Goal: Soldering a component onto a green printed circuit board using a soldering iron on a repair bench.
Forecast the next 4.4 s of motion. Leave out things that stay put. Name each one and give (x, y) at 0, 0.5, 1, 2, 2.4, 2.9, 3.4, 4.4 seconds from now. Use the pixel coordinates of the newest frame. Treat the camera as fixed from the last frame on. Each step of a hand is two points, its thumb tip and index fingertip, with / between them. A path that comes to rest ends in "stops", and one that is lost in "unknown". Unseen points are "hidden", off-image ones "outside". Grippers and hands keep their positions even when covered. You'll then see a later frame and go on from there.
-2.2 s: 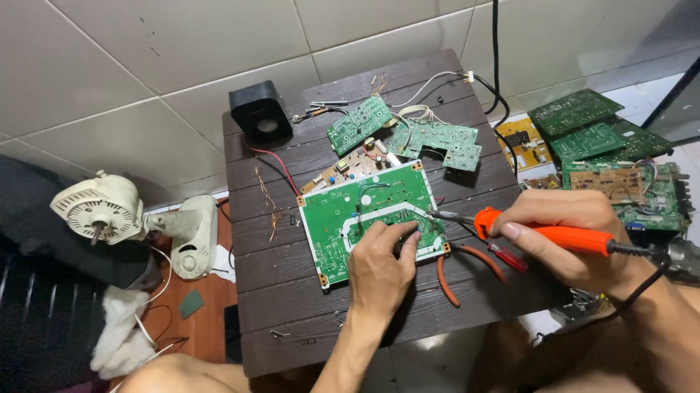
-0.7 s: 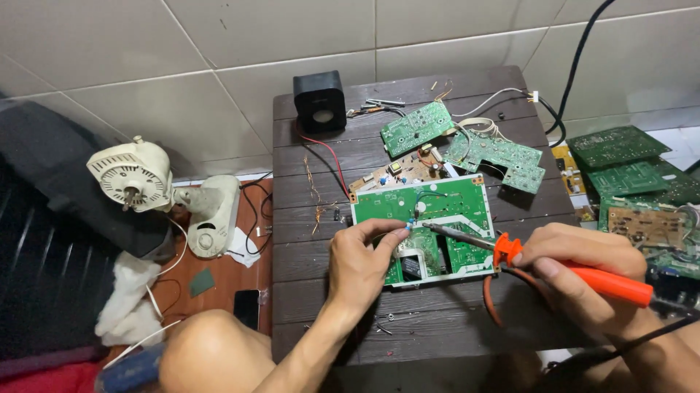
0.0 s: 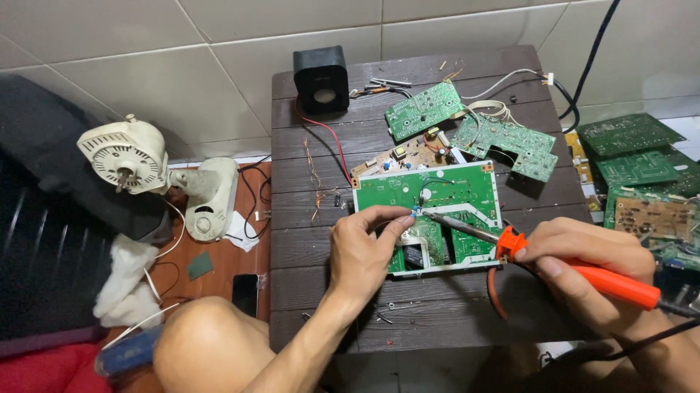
right hand: (544, 261)/(523, 259) (541, 260)/(520, 261) (543, 262)/(521, 261) (536, 267)/(513, 267) stops

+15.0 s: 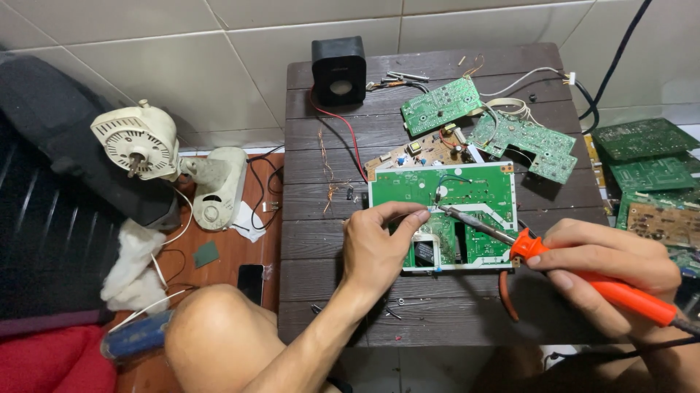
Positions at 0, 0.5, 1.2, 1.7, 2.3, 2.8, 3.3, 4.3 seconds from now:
small blue component: (428, 211) (437, 276) stops
left hand: (424, 213)/(425, 210) (433, 228)/(429, 217) (424, 208)/(427, 203) stops

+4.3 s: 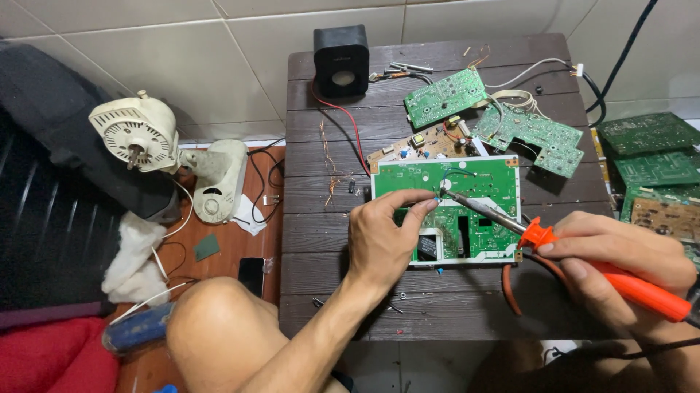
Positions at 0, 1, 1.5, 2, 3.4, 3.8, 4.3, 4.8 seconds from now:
orange soldering iron: (572, 254) (572, 254) (572, 254) (572, 254) (591, 259) (595, 260) (596, 260) (585, 263)
small blue component: (440, 271) (440, 271) (440, 271) (440, 271) hidden hidden hidden (435, 215)
left hand: (431, 201)/(433, 198) (432, 201)/(433, 197) (431, 202)/(433, 198) (431, 201)/(433, 197) (441, 268)/(422, 281) (429, 275)/(430, 273) (442, 279)/(429, 279) (433, 220)/(429, 215)
right hand: (568, 260)/(544, 249) (568, 262)/(544, 249) (567, 261)/(544, 248) (567, 261)/(543, 247) (586, 264)/(559, 252) (590, 264)/(563, 254) (593, 264)/(564, 254) (580, 268)/(553, 258)

